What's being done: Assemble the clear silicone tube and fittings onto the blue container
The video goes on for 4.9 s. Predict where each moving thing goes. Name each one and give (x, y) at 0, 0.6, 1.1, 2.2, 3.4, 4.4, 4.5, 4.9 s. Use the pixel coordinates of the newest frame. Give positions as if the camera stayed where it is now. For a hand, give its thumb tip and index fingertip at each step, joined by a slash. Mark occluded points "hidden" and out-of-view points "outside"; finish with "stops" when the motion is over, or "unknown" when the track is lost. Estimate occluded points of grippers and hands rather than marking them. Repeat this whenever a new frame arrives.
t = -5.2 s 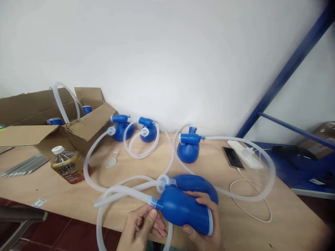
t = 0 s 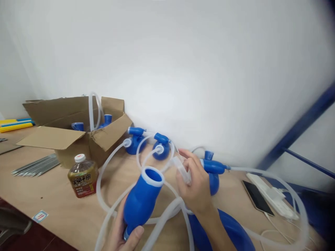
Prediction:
blue urinal funnel with hook handle: (141, 202) (194, 212) (203, 205) (213, 239) (218, 247) (214, 242) (213, 239) (213, 238)
clear plastic lid with tether: (181, 170) (225, 203) (221, 203) outside outside outside (240, 250) (239, 248)
long clear silicone tube: (169, 211) (148, 198) (168, 193) (155, 191) (165, 191) (162, 191) stops
left hand: (136, 220)/(133, 192) (179, 231)/(173, 192) (195, 217)/(195, 186) outside/(194, 212) outside/(205, 221) (194, 229)/(204, 220) (194, 230)/(204, 219) (191, 228)/(202, 218)
right hand: (181, 172)/(181, 174) (226, 222)/(209, 180) (222, 206)/(212, 184) (241, 242)/(224, 204) (234, 222)/(227, 222) (221, 216)/(211, 210) (220, 212)/(210, 207) (222, 214)/(215, 213)

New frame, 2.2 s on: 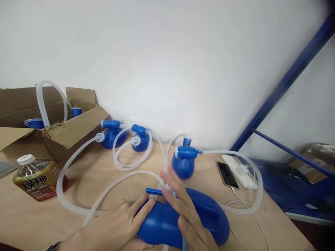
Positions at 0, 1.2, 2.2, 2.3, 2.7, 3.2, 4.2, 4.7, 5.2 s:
blue urinal funnel with hook handle: (160, 223) (164, 229) (162, 225) (163, 222) (162, 222) (164, 226) (132, 197) (158, 193) (183, 189)
clear plastic lid with tether: (186, 237) (191, 234) (187, 232) (187, 228) (185, 226) (188, 230) (154, 193) (172, 176) (188, 161)
long clear silicone tube: (114, 184) (116, 184) (114, 184) (114, 183) (116, 182) (117, 181) (166, 230) (144, 223) (123, 216)
large blue container: (207, 213) (207, 213) (207, 213) (207, 213) (207, 213) (207, 213) (197, 215) (194, 213) (191, 220)
left hand: (152, 245)/(154, 199) (150, 246)/(157, 207) (141, 217)/(157, 206) (141, 218)/(158, 205) (140, 216)/(157, 204) (144, 222)/(161, 212) (130, 213)/(127, 180) unknown
right hand: (177, 223)/(163, 190) (185, 203)/(181, 203) (173, 200)/(171, 194) (174, 196)/(171, 191) (175, 197)/(172, 196) (177, 198)/(180, 203) (198, 209)/(196, 194) (199, 209)/(208, 200) (194, 220)/(203, 208)

